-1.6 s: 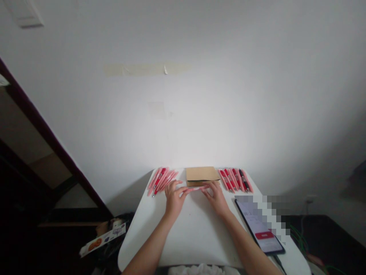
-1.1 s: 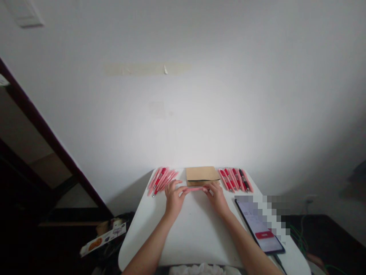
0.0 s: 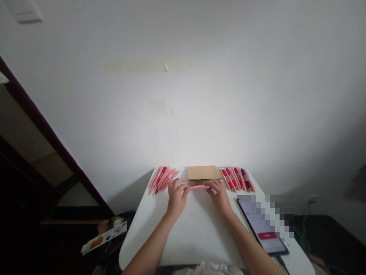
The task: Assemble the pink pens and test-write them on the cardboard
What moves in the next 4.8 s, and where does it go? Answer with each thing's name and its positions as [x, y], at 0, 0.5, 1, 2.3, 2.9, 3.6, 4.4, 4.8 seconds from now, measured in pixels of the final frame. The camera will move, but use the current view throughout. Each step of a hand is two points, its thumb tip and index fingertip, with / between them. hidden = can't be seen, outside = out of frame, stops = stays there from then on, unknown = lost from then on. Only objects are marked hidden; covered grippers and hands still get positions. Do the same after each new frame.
pink pen: [197, 187] [197, 188] [197, 189] [198, 187] [202, 188] [215, 189] stops
right hand: [206, 188]/[203, 185] [205, 187]/[204, 191] [207, 187]/[205, 188] [207, 186]/[206, 185] [213, 182]/[209, 185] [227, 178]/[221, 185] [225, 177]/[219, 184] [222, 178]/[217, 179]

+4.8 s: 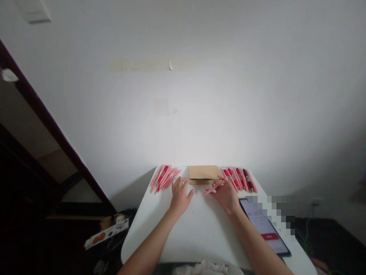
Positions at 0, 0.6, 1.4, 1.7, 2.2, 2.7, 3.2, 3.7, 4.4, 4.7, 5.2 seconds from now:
pink pen: [214, 188] [215, 182] [215, 179] [210, 178] [206, 177] stops
brown cardboard pad: [205, 173] [204, 175] [203, 184] [206, 188] [209, 187] [209, 188] [209, 188] [209, 188] [212, 190] stops
left hand: [191, 190]/[191, 183] [195, 184]/[196, 179] [191, 192]/[193, 186] [193, 193]/[196, 188] [192, 193]/[195, 188] [192, 194]/[192, 186] [193, 194]/[192, 186] [193, 194]/[192, 186] [195, 197]/[194, 189] stops
right hand: [224, 177]/[219, 178] [223, 177]/[221, 178] [209, 178]/[208, 180] [203, 177]/[202, 180] [200, 178]/[198, 180] [197, 179]/[195, 182] [198, 179]/[196, 182] [200, 178]/[198, 181] [198, 177]/[201, 182] [198, 178]/[201, 182] [200, 179]/[202, 182]

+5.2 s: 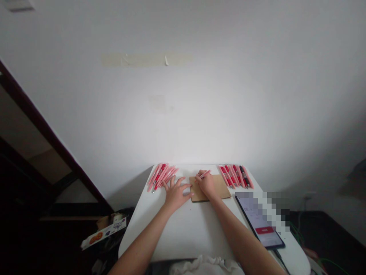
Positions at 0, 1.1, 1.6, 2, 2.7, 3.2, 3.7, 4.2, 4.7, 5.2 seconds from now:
pink pen: [203, 175] [211, 173] [219, 176] [219, 177] [215, 170] [234, 165] [233, 171] [234, 176] stops
brown cardboard pad: [210, 188] [207, 186] [206, 185] [206, 185] [206, 185] [206, 185] [206, 185] [205, 185] [203, 180] [204, 172]
left hand: [193, 195]/[192, 187] [192, 193]/[191, 185] [191, 193]/[190, 185] [191, 193]/[190, 184] [190, 192]/[189, 184] [190, 192]/[189, 184] [190, 192]/[189, 184] [191, 192]/[190, 183] [189, 189]/[188, 180] [188, 189]/[187, 180]
right hand: [197, 177]/[199, 180] [206, 170]/[203, 171] [229, 166]/[220, 171] [232, 167]/[224, 176] [215, 167]/[214, 164] [238, 170]/[236, 170] [238, 170]/[237, 171] [214, 179]/[211, 175] [208, 186]/[205, 184] [206, 179]/[204, 176]

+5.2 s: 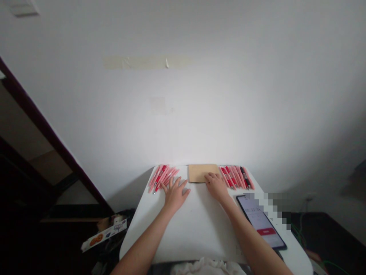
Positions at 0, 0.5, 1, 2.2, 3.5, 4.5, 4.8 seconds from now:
pink pen with patterned barrel: hidden hidden [174, 175] [180, 176] [198, 185] stops
left hand: [189, 190]/[188, 181] [185, 186]/[184, 180] [177, 183]/[176, 176] [176, 181]/[176, 181] [190, 187]/[191, 185] [188, 186]/[188, 185] [186, 187]/[188, 188]
right hand: [207, 180]/[205, 177] [208, 178]/[205, 174] [205, 188]/[199, 184] [205, 188]/[201, 189] [206, 185]/[203, 185] stops

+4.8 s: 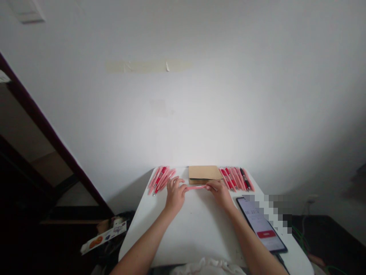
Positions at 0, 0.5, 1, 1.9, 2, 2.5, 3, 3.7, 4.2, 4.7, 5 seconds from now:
pink pen with patterned barrel: [197, 187] [197, 186] [198, 186] [198, 186] [198, 186] [198, 186] [198, 186] [198, 186] [199, 186] [203, 184] [206, 182]
right hand: [207, 186]/[205, 187] [207, 185]/[204, 185] [207, 184]/[205, 185] [207, 184]/[204, 184] [208, 184]/[204, 184] [208, 185]/[204, 184] [207, 185]/[204, 185] [208, 184]/[204, 185] [207, 185]/[205, 184] [209, 183]/[207, 182] [212, 181]/[208, 181]

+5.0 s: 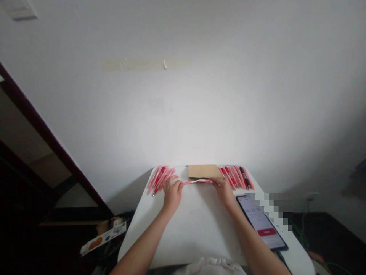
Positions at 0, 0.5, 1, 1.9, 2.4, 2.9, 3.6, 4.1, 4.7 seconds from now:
pink pen with patterned barrel: [205, 181] [208, 180] [208, 179] [206, 181] [201, 190] [201, 191] [204, 186] stops
left hand: [182, 184]/[182, 185] [177, 183]/[178, 185] [181, 188]/[179, 189] [183, 189]/[181, 187] [188, 193]/[189, 191] stops
right hand: [211, 179]/[208, 180] [212, 179]/[209, 179] [211, 179]/[209, 179] [209, 180]/[207, 181] [203, 189]/[202, 187] [203, 189]/[201, 187] [207, 185]/[205, 184] stops

